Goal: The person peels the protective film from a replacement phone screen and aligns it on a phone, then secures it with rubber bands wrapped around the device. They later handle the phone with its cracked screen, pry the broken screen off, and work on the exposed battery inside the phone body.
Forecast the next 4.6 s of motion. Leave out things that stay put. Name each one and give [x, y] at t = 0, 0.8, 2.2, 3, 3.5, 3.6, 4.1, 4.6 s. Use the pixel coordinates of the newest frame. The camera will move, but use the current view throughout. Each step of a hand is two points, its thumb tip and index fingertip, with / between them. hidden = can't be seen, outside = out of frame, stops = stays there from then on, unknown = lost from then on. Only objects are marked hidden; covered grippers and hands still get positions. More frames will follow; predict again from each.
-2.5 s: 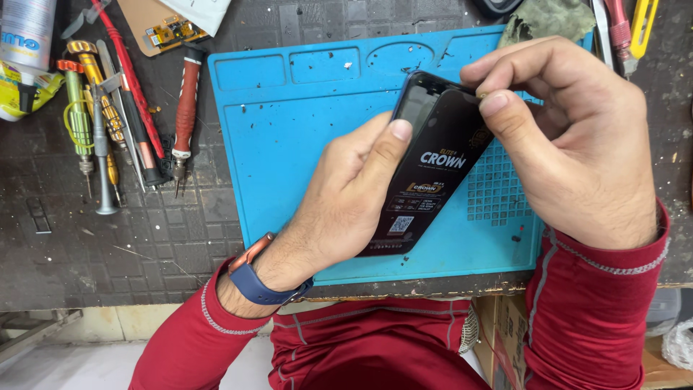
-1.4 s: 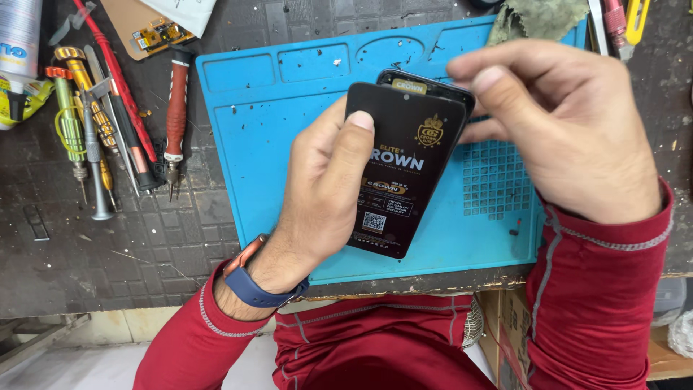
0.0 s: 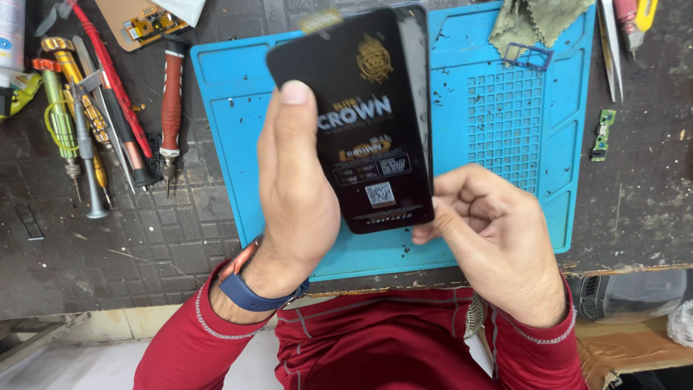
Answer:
black replacement screen with Crown film: [355, 125] [336, 104] [541, 82] [499, 104] [485, 128] [486, 135] [476, 165] [494, 166]
dark blue phone body: [368, 119] [352, 102] [488, 52] [454, 80] [446, 91] [450, 92] [448, 99] [467, 96]
left hand: [281, 93]/[339, 96] [239, 89]/[314, 71] [400, 173]/[373, 182] [397, 150]/[395, 94] [416, 108]/[414, 88] [421, 106]/[417, 76] [410, 59]/[410, 27] [441, 72]/[441, 32]
right hand: [437, 200]/[431, 192] [423, 212]/[441, 169] [531, 110]/[509, 107] [495, 119]/[474, 82] [478, 150]/[465, 121] [477, 153]/[469, 124] [446, 182]/[452, 176] [449, 185]/[452, 177]

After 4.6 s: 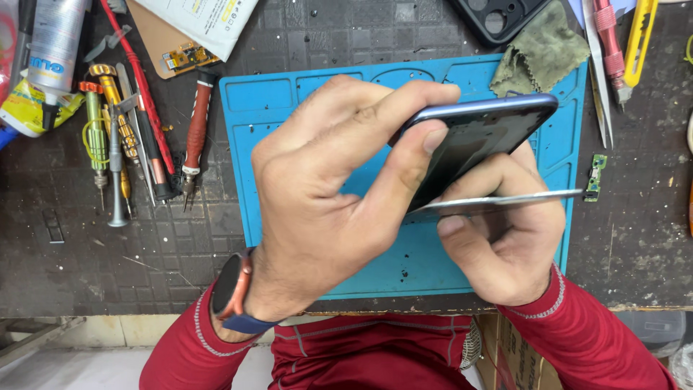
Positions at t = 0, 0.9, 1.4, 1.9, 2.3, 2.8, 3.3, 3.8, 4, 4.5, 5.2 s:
black replacement screen with Crown film: [487, 204] [470, 211] [502, 173] [525, 150] [530, 156] [524, 152] [522, 172] [517, 168] [514, 158] [496, 162] [414, 158]
dark blue phone body: [463, 143] [436, 137] [450, 146] [485, 113] [498, 114] [494, 120] [489, 120] [485, 123] [474, 124] [452, 138] [404, 154]
left hand: [439, 126]/[440, 96] [479, 118]/[472, 98] [383, 88]/[411, 116] [408, 227]/[374, 223] [401, 226]/[376, 223] [408, 226]/[372, 219] [403, 226]/[380, 221] [404, 231]/[370, 228] [397, 215]/[358, 216] [403, 213]/[371, 215] [403, 153]/[412, 125]
right hand: [446, 218]/[449, 211] [435, 224]/[444, 219] [493, 192]/[487, 187] [545, 158]/[531, 162] [555, 159]/[540, 163] [554, 151]/[534, 155] [546, 173]/[528, 176] [532, 167]/[522, 174] [520, 167]/[507, 174] [494, 188]/[484, 186] [440, 189]/[418, 129]

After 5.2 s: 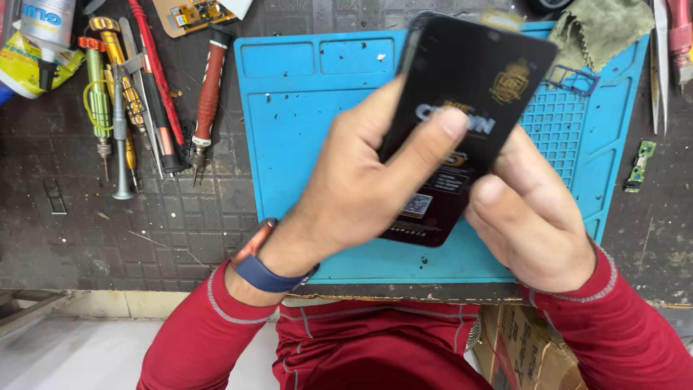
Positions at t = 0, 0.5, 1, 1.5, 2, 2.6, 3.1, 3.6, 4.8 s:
black replacement screen with Crown film: [457, 135] [400, 122] [420, 147] [427, 160] [426, 169] [427, 175] [424, 177] [422, 184] [462, 229]
dark blue phone body: [446, 130] [424, 135] [435, 163] [436, 178] [437, 187] [433, 191] [435, 193] [438, 196] [452, 213]
left hand: [450, 127]/[456, 97] [378, 60]/[430, 90] [406, 83]/[448, 92] [415, 98]/[452, 119] [420, 107]/[455, 133] [424, 116]/[459, 138] [425, 118]/[457, 143] [420, 122]/[452, 147] [475, 225]/[490, 189]
right hand: [487, 170]/[460, 102] [426, 223]/[437, 211] [428, 241]/[415, 244] [433, 241]/[441, 222] [441, 230]/[455, 209] [451, 217]/[460, 210] [489, 190]/[511, 160] [530, 153]/[557, 125] [526, 153]/[515, 131]

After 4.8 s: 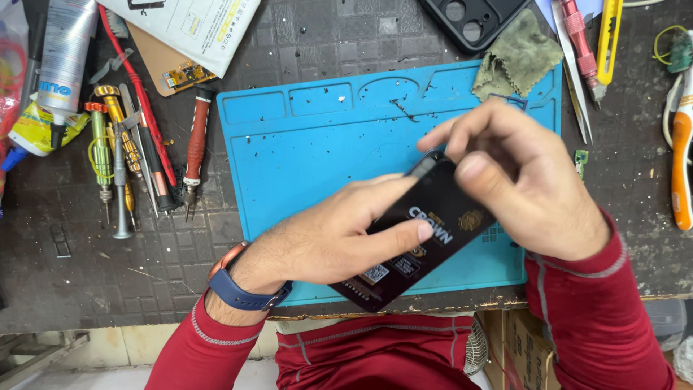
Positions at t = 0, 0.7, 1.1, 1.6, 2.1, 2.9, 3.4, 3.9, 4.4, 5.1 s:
black replacement screen with Crown film: [417, 238] [443, 136] [389, 183] [372, 197] [382, 197] [397, 207] [390, 206] [413, 234] [418, 227] [366, 187]
dark blue phone body: [407, 225] [427, 123] [407, 160] [385, 185] [386, 180] [399, 189] [394, 189] [424, 216] [428, 200] [369, 164]
left hand: [426, 233]/[440, 202] [308, 136]/[340, 95] [359, 143]/[328, 107] [408, 159]/[337, 113] [443, 181]/[353, 132] [464, 198]/[371, 139] [462, 208]/[362, 149] [484, 244]/[390, 181] [485, 239]/[393, 164] [429, 178]/[336, 131]
right hand: [456, 169]/[451, 152] [520, 131]/[505, 125] [436, 230]/[468, 225] [438, 237]/[461, 216] [441, 212]/[458, 201] [457, 191]/[466, 177] [458, 202]/[464, 174] [504, 242]/[515, 202] [498, 225]/[516, 186] [449, 178]/[473, 146]

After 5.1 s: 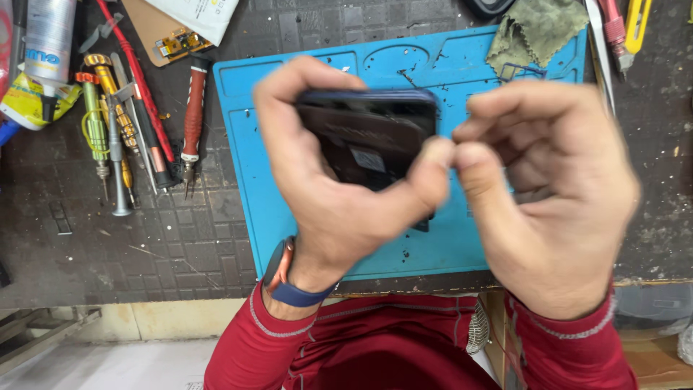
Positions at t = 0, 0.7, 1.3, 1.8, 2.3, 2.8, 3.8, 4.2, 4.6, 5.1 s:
black replacement screen with Crown film: [370, 160] [356, 177] [341, 175] [354, 172] [341, 171] [338, 158] [339, 164] [351, 168] stops
dark blue phone body: [374, 135] [367, 151] [369, 159] [379, 154] [370, 157] [360, 144] [360, 153] [362, 155] [361, 154] [349, 147]
left hand: [438, 151]/[338, 98] [388, 152]/[312, 109] [381, 166]/[304, 112] [389, 169]/[311, 113] [377, 166]/[306, 112] [365, 163]/[313, 107] [328, 132]/[296, 102] [306, 124]/[291, 97] [304, 120]/[288, 94] [252, 103]/[290, 110]
right hand: [460, 152]/[488, 117] [427, 177]/[445, 161] [420, 181]/[441, 170] [414, 160]/[434, 144] [400, 163]/[419, 149] [381, 147]/[408, 128] [398, 171]/[416, 135] [437, 214]/[452, 192] [443, 207]/[458, 191] [425, 239]/[460, 191]

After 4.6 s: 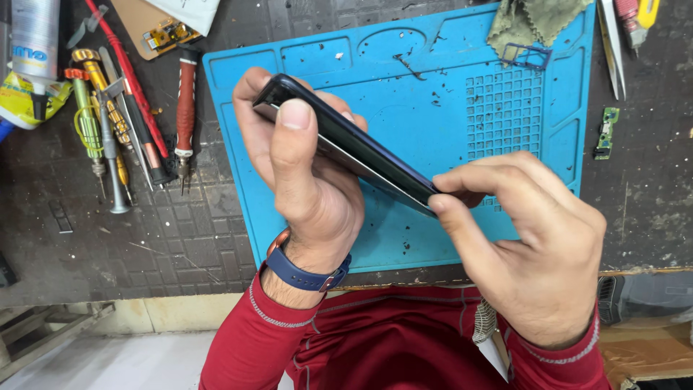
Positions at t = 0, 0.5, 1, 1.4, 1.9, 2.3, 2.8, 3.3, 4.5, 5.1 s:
black replacement screen with Crown film: [346, 160] [343, 158] [375, 120] [488, 94] [434, 123] [394, 104] [384, 102] [425, 125] [416, 123] [411, 126]
dark blue phone body: [353, 144] [341, 136] [386, 103] [486, 92] [432, 120] [389, 105] [379, 103] [425, 120] [415, 118] [415, 122]
left hand: [291, 110]/[276, 83] [237, 94]/[279, 101] [259, 80]/[306, 64] [322, 64]/[424, 125] [368, 82]/[481, 125] [315, 77]/[441, 100] [300, 83]/[431, 101] [338, 101]/[496, 99] [408, 131]/[489, 105] [431, 164]/[444, 123]
right hand: [441, 197]/[456, 180] [423, 230]/[458, 179] [463, 157]/[473, 134] outside/[556, 19] [613, 57]/[565, 48] [531, 290]/[558, 287] [476, 312]/[494, 307] [525, 324]/[558, 318] [400, 234]/[507, 129] [467, 207]/[479, 175]

